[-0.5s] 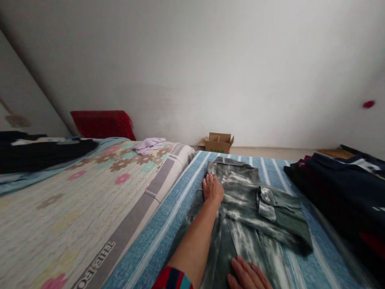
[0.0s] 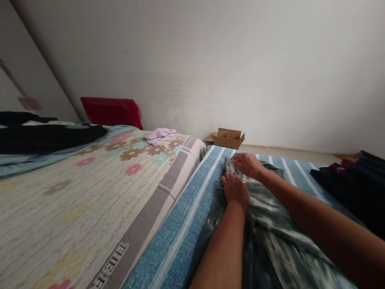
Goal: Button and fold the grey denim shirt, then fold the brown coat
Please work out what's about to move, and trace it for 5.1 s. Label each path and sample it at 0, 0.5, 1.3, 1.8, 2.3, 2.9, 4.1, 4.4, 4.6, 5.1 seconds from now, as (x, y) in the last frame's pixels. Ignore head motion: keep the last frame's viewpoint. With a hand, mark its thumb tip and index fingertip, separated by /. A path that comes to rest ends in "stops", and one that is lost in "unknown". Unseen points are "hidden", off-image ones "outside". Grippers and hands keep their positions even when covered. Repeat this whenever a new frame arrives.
grey tie-dye denim shirt: (259, 237) (268, 241) (264, 240) (261, 238) (260, 238) (255, 232) (241, 224) (239, 222) (241, 222) (242, 224)
left hand: (241, 183)/(237, 175) (242, 183)/(237, 177) (238, 180)/(235, 175) (241, 184)/(235, 177) (240, 183)/(234, 177) (239, 180)/(235, 175) (220, 174)/(218, 177) stops
right hand: (235, 162)/(235, 166) (228, 153)/(230, 151) (231, 161)/(231, 163) (231, 161)/(235, 167) (231, 164)/(236, 165) unknown

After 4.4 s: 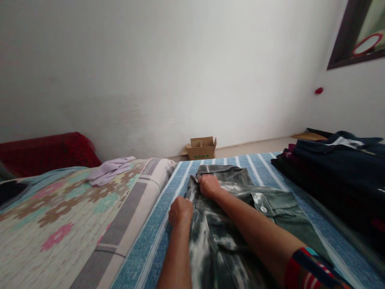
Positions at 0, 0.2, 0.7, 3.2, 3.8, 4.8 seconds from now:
grey tie-dye denim shirt: (223, 249) (224, 248) (225, 250) (241, 257) (241, 260) (244, 257)
right hand: (203, 185)/(200, 185) (198, 189)/(198, 190) (199, 190)/(198, 192) (203, 167)/(199, 167) (200, 166)/(199, 166) (197, 168)/(199, 166)

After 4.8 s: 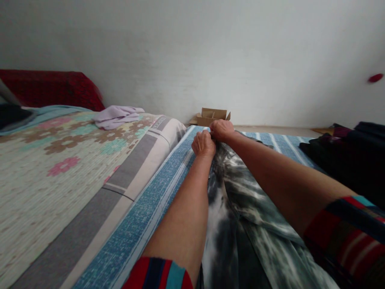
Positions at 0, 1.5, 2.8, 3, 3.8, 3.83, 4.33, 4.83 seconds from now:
grey tie-dye denim shirt: (247, 225) (248, 225) (246, 225) (246, 224) (238, 216) (237, 216) (235, 213) (235, 212)
left hand: (212, 139)/(208, 135) (216, 150)/(212, 149) (216, 150)/(213, 149) (217, 150)/(213, 150) (211, 147)/(211, 150) stops
right hand: (211, 132)/(213, 130) (221, 139)/(220, 131) (223, 135)/(223, 136) (224, 135)/(223, 136) (221, 144)/(219, 148) (221, 144)/(219, 148) (221, 152)/(223, 152) (261, 142)/(260, 142)

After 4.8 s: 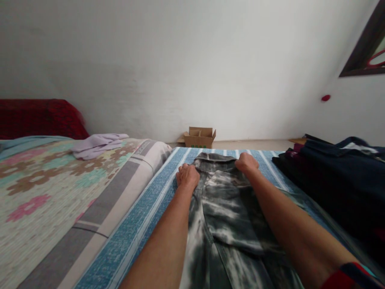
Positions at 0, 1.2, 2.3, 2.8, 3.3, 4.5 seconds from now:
grey tie-dye denim shirt: (221, 237) (214, 240) (216, 249) (216, 248) (218, 245) (225, 252)
left hand: (194, 171)/(194, 171) (186, 168)/(191, 162) unknown
right hand: (239, 161)/(240, 161) (208, 175)/(207, 175) (211, 171)/(213, 170) (210, 172)/(215, 169) (223, 178)/(234, 181) (287, 207)/(305, 207)

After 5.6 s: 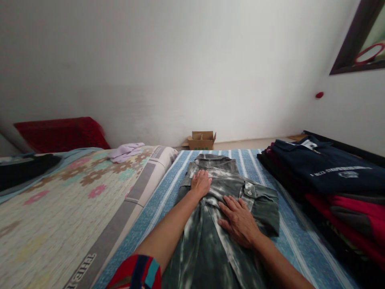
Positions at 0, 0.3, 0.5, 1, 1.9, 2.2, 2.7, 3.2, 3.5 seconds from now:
left hand: (210, 180)/(210, 177) (207, 199)/(210, 199) (208, 205)/(212, 203) (206, 209)/(210, 208) (211, 190)/(210, 192) (218, 190)/(215, 182) (222, 194)/(218, 183) (221, 184)/(214, 176) (223, 185)/(214, 176)
right hand: (219, 221)/(218, 203) (220, 221)/(219, 204) (221, 220)/(219, 202) (220, 219)/(220, 203) (221, 218)/(217, 207) (221, 217)/(217, 206) (222, 217)/(222, 213) stops

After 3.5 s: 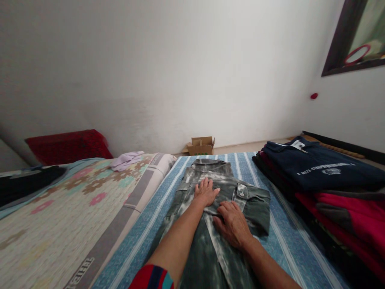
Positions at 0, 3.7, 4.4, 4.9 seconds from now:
grey tie-dye denim shirt: (208, 225) (214, 230) (203, 247) (210, 250)
left hand: (218, 188)/(210, 180) (211, 172)/(211, 170) (193, 242)/(198, 231) (220, 214)/(229, 212)

